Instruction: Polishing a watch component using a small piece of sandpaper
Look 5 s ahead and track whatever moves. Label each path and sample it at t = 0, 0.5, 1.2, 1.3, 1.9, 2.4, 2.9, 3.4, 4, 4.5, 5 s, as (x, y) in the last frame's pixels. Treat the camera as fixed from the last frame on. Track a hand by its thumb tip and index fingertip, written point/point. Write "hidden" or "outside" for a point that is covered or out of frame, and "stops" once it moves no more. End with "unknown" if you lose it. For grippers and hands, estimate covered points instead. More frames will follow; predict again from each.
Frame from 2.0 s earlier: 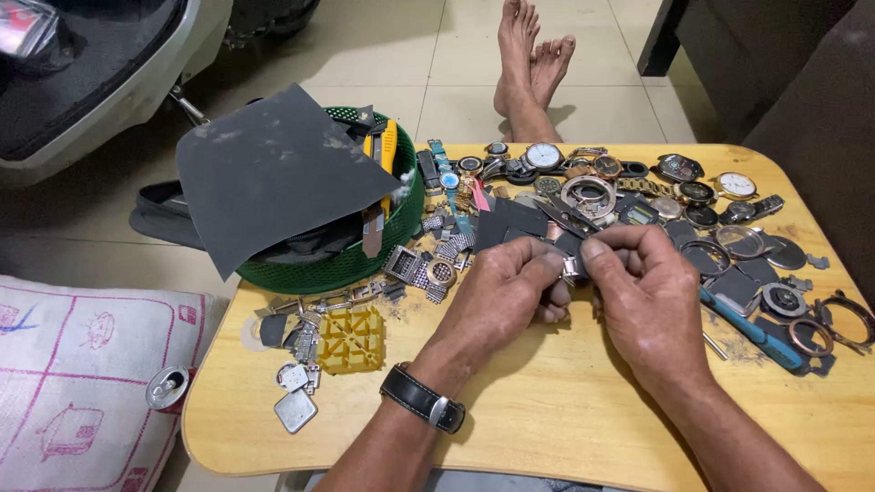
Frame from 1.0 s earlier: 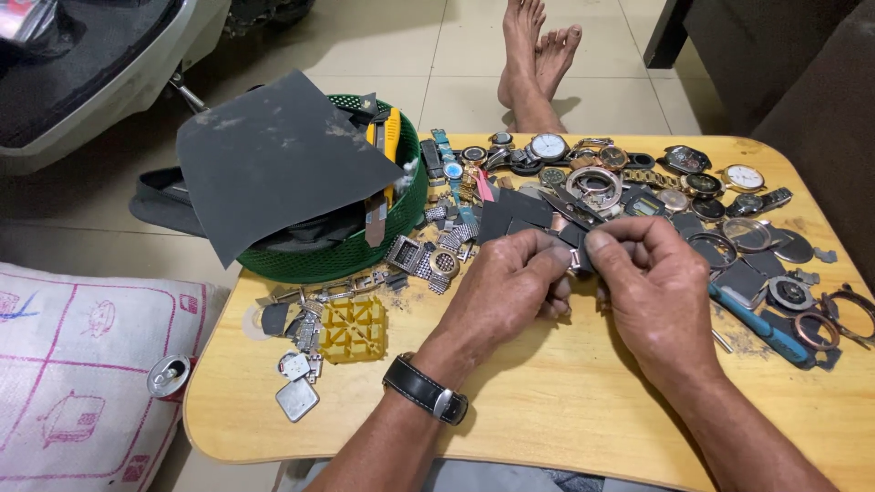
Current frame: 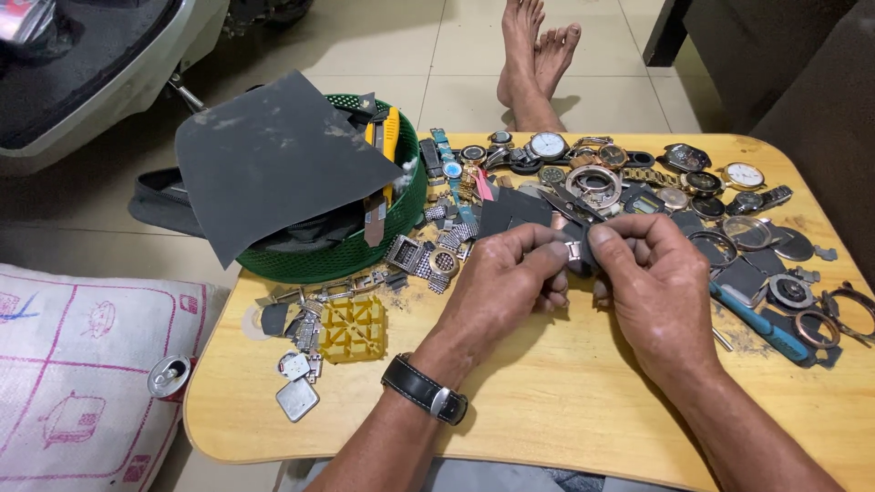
silver metal watch clasp: (571, 251) (558, 254) (563, 260) (564, 261) (568, 266) (579, 268) (590, 271) (591, 273) (588, 266) (580, 261) (584, 238)
small dark gray sandpaper piece: (588, 250) (588, 250) (602, 239) (604, 242) (575, 250) (583, 248) (589, 250) (595, 242) (594, 241) (583, 239) (562, 251)
left hand: (562, 251)/(576, 256) (565, 266)/(569, 241) (576, 257)/(573, 256) (580, 257)/(564, 272) (548, 272)/(578, 236) (577, 286)/(577, 253) (584, 282)/(577, 284) (574, 290)/(582, 294) (577, 268)/(576, 284) (568, 275)/(581, 275) (563, 274)/(578, 273)
right hand: (596, 240)/(598, 236) (601, 251)/(599, 230) (625, 241)/(615, 218) (630, 241)/(619, 219) (581, 257)/(583, 230) (601, 244)/(595, 233) (601, 246)/(602, 223) (601, 239)/(617, 212) (603, 237)/(615, 213) (588, 224)/(610, 208) (568, 237)/(602, 201)

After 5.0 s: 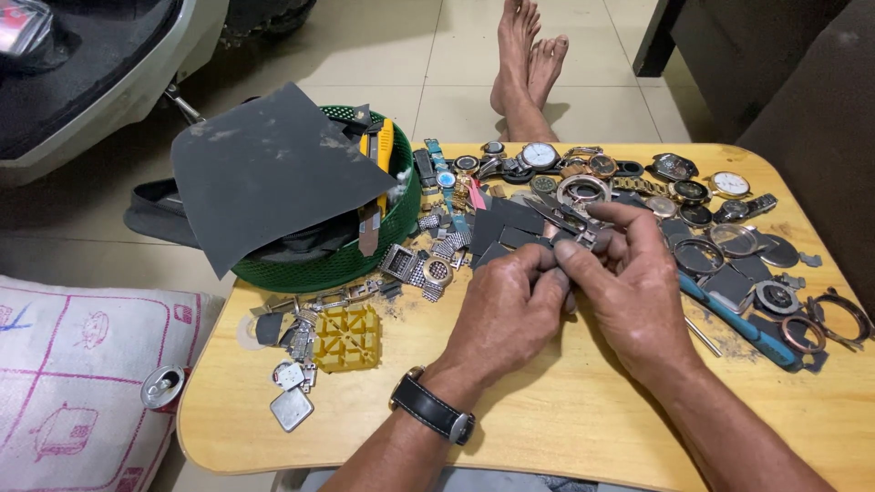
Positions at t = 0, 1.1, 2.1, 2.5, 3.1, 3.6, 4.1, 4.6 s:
silver metal watch clasp: (580, 246) (580, 266) (582, 266) (578, 261) (579, 268) (578, 246) (580, 261) (575, 243)
small dark gray sandpaper piece: (558, 258) (583, 243) (583, 243) (574, 253) (580, 246) (571, 263) (588, 247) (571, 265)
right hand: (564, 245)/(597, 209) (588, 225)/(605, 212) (601, 227)/(615, 211) (584, 237)/(605, 212) (591, 234)/(599, 224) (574, 242)/(595, 216) (604, 226)/(621, 212) (575, 242)/(604, 206)

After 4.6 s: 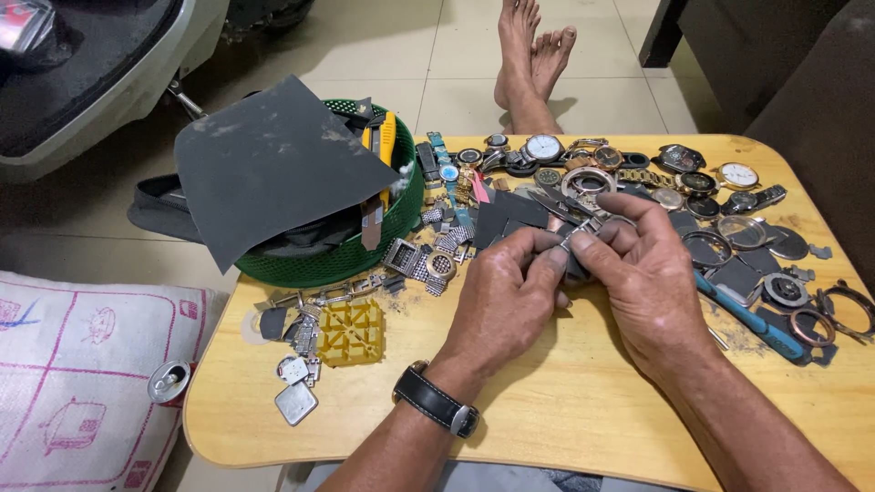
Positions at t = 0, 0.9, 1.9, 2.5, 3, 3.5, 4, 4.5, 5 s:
silver metal watch clasp: (576, 236) (574, 246) (579, 230) hidden hidden (572, 256) stops
small dark gray sandpaper piece: (571, 258) (579, 249) (565, 256) (574, 296) (575, 254) (572, 241) (569, 237) (565, 233) (576, 241)
left hand: (556, 259)/(572, 258) (561, 261)/(578, 260) (556, 256)/(576, 254) (567, 252)/(562, 240) (549, 244)/(547, 259) (569, 268)/(573, 283) (558, 253)/(580, 244) (560, 253)/(574, 239) (557, 271)/(567, 241)
right hand: (576, 235)/(605, 199) (591, 225)/(606, 202) (568, 235)/(594, 204) (562, 276)/(550, 233) (589, 249)/(584, 218) (582, 240)/(588, 220) (580, 225)/(577, 221) (578, 232)/(586, 216) (586, 237)/(588, 216)

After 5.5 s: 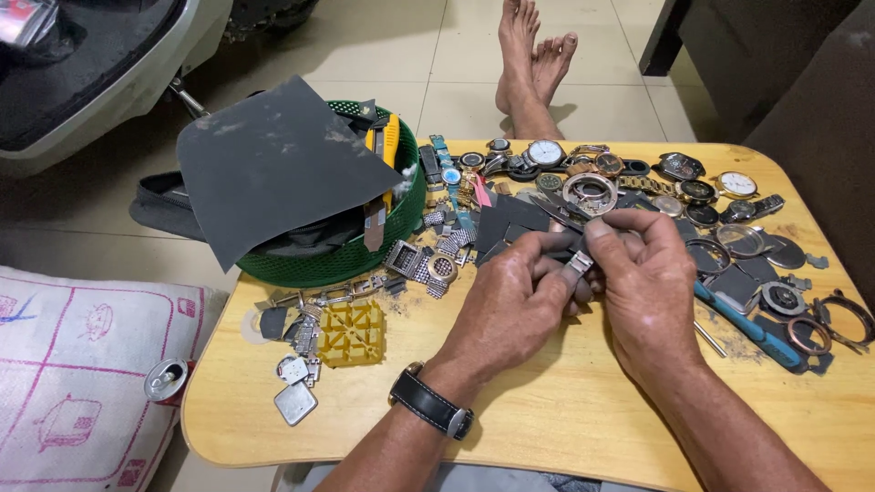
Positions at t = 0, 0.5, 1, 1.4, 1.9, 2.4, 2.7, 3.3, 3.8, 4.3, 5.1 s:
silver metal watch clasp: (581, 261) (571, 258) (580, 259) (565, 259) (571, 252) (578, 240) (580, 241) (577, 258) (581, 260) (571, 259) (571, 251)
small dark gray sandpaper piece: (588, 239) (581, 251) (584, 246) (574, 248) (573, 256) (568, 260) (569, 254) (573, 248) (583, 241) (575, 248) (579, 253)
left hand: (564, 284)/(578, 250) (560, 276)/(578, 260) (568, 275)/(581, 274) (561, 265)/(571, 270) (559, 268)/(571, 271) (554, 267)/(568, 270) (561, 269)/(575, 271) (565, 268)/(581, 275) (565, 267)/(584, 276) (556, 263)/(574, 274) (565, 265)/(579, 281)
right hand: (597, 226)/(611, 212) (585, 232)/(616, 208) (588, 226)/(613, 201) (588, 228)/(595, 215) (579, 238)/(602, 209) (572, 244)/(589, 210) (573, 240)/(594, 207) (583, 236)/(605, 208) (596, 226)/(612, 208) (576, 235)/(600, 205) (581, 235)/(600, 207)

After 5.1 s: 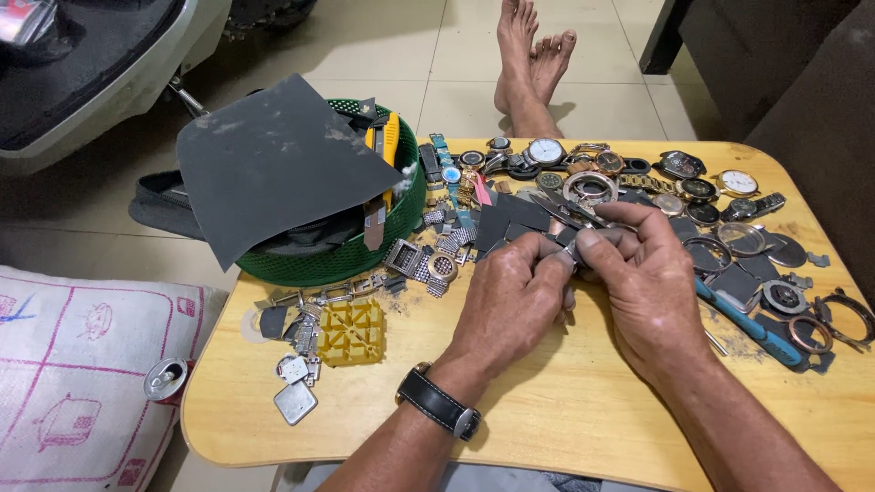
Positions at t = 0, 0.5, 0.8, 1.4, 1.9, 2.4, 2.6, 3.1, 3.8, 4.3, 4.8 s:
silver metal watch clasp: (571, 250) (577, 236) (568, 238) (573, 253) (577, 265) stops
small dark gray sandpaper piece: (580, 251) (565, 257) (567, 267) (564, 253) (573, 244) (570, 243) (579, 248) (578, 248) (583, 245) (594, 237) (573, 241)
left hand: (566, 264)/(580, 280) (554, 260)/(573, 273) (541, 255)/(566, 255) (549, 260)/(572, 245) (563, 272)/(563, 220) (562, 271)/(552, 220) (563, 274)/(566, 235) (561, 268)/(578, 265) (563, 269)/(578, 270) (567, 269)/(580, 271) (568, 265)/(585, 266)
right hand: (581, 234)/(601, 206) (565, 246)/(588, 201) (567, 250)/(593, 206) (573, 235)/(590, 229) (582, 232)/(602, 223) (584, 228)/(608, 215) (593, 231)/(624, 208) (587, 235)/(613, 210) (589, 229)/(608, 214) (602, 222)/(620, 212) (580, 234)/(598, 212)

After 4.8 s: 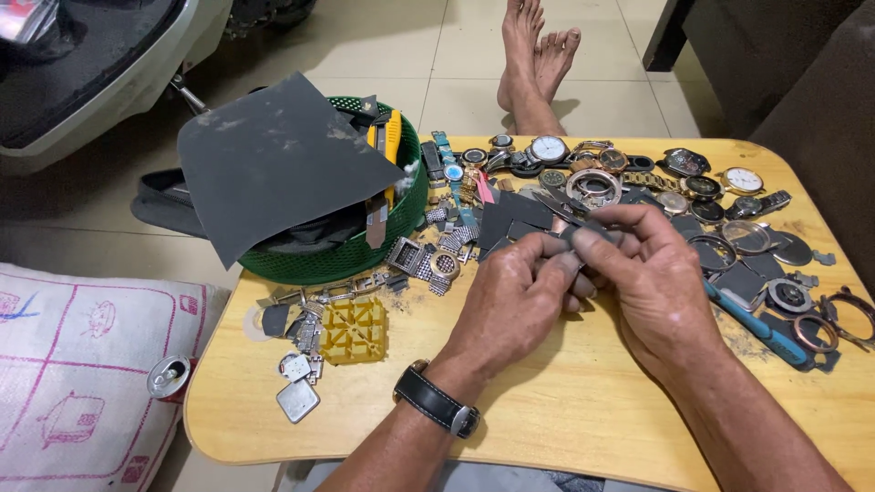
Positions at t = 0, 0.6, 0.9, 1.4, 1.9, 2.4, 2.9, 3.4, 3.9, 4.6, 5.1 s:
silver metal watch clasp: (578, 258) (577, 259) (586, 261) (580, 259) (583, 260) (581, 262) (598, 245) (586, 261) (585, 261) (588, 268) (583, 273)
left hand: (569, 263)/(586, 265) (557, 261)/(573, 262) (564, 266)/(582, 272) (561, 264)/(577, 268) (564, 264)/(581, 272) (565, 267)/(581, 278) (564, 263)/(580, 271) (563, 262)/(578, 277) (565, 253)/(575, 273) (567, 269)/(567, 286) (569, 271)/(570, 284)
right hand: (581, 232)/(599, 210) (584, 233)/(604, 213) (599, 227)/(615, 213) (598, 224)/(612, 210) (604, 225)/(617, 209) (597, 244)/(612, 218) (579, 250)/(599, 217) (599, 235)/(608, 214) (591, 250)/(591, 233) (594, 247)/(596, 237) (590, 257)/(593, 234)

